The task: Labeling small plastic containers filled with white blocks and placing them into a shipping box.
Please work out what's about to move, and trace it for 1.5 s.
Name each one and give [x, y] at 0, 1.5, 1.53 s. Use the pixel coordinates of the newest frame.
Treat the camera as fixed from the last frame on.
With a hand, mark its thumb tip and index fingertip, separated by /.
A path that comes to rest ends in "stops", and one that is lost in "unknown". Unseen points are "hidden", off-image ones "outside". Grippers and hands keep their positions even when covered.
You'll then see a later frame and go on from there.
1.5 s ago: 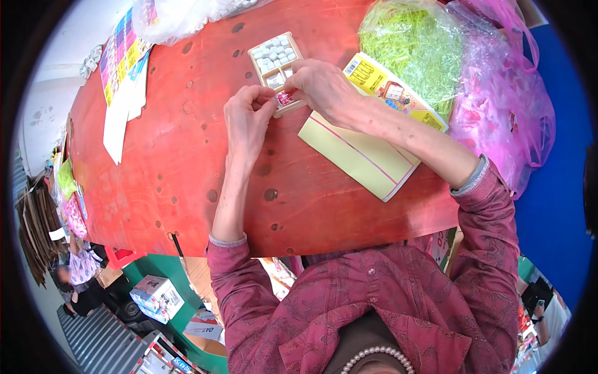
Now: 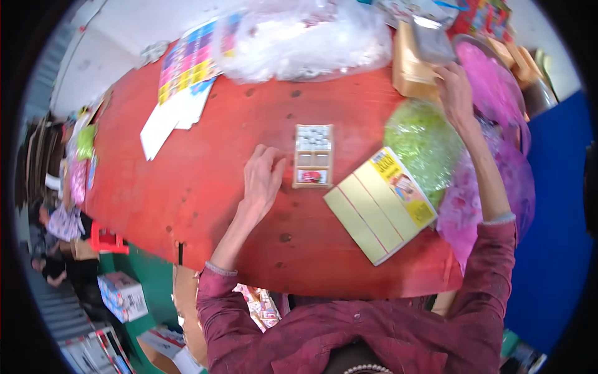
left hand: [281, 160]/[279, 155] [431, 59]/[421, 47] [431, 59]/[421, 47]
right hand: [441, 79]/[437, 68] [435, 51]/[435, 54] [435, 51]/[435, 54]

